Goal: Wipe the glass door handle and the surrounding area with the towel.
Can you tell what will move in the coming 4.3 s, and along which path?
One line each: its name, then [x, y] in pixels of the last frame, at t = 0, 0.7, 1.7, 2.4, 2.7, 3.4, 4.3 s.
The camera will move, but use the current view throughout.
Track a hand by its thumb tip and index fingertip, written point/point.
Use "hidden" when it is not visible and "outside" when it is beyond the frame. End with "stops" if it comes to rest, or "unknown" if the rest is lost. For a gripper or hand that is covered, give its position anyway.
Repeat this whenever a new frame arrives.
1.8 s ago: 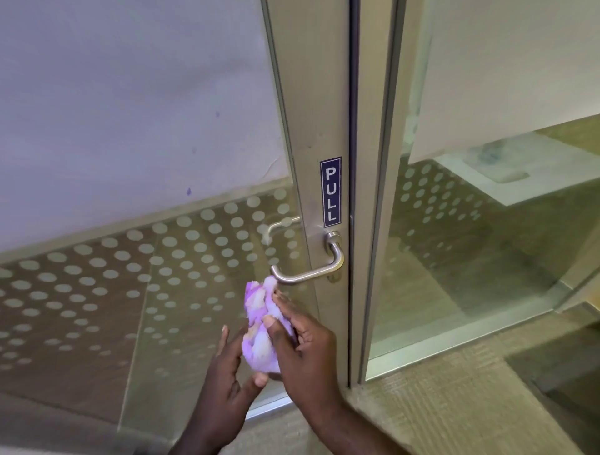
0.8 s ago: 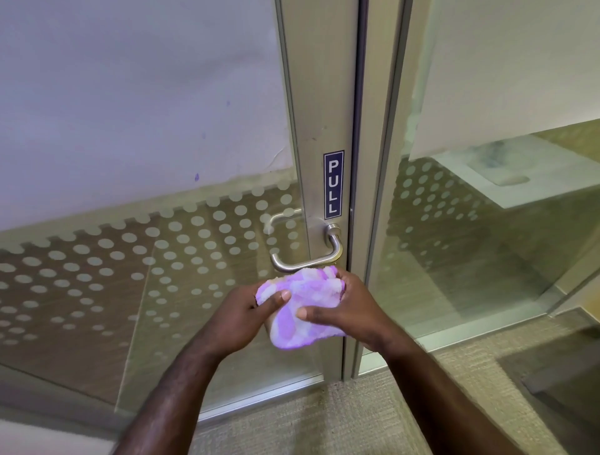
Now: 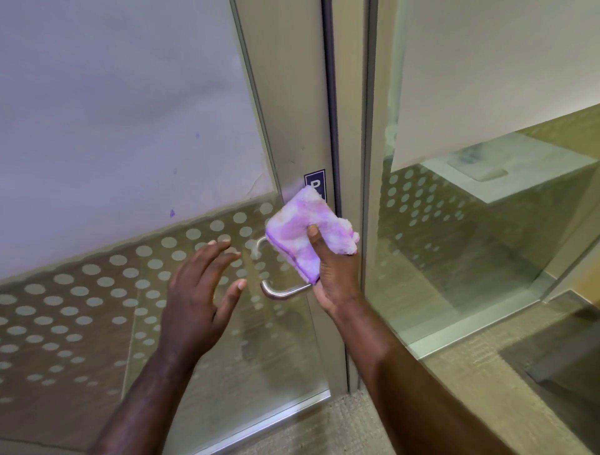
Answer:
purple and white towel: [307, 233] [288, 225] [288, 244] [288, 254] [286, 224] [298, 231] [263, 247]
left hand: [240, 279]/[236, 256] [224, 293]/[219, 270] [219, 299]/[214, 275] [217, 305]/[211, 279] [214, 308]/[208, 281] [214, 311]/[211, 282] [213, 324]/[209, 289]
right hand: [305, 227]/[317, 225] [298, 228]/[303, 211] [283, 234]/[299, 231] [293, 239]/[304, 237] [287, 218]/[306, 205] [282, 254]/[307, 220] [269, 267]/[282, 230]

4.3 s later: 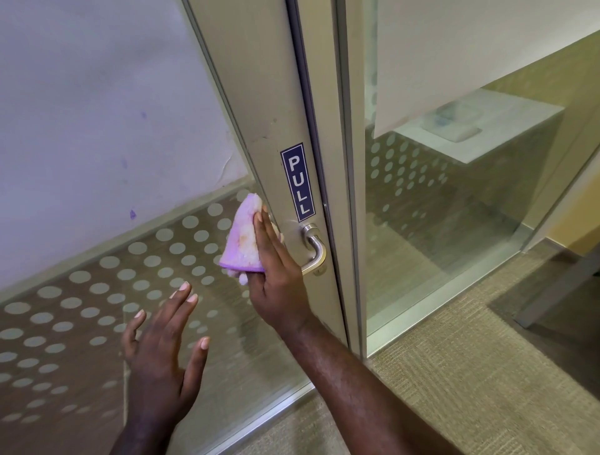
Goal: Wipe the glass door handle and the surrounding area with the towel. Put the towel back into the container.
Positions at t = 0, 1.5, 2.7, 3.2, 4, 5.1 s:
purple and white towel: [247, 238] outside outside outside [562, 445] outside
left hand: [201, 332]/[191, 293] outside outside outside outside/[474, 374] outside
right hand: [256, 259]/[265, 217] outside outside outside [584, 433]/outside outside

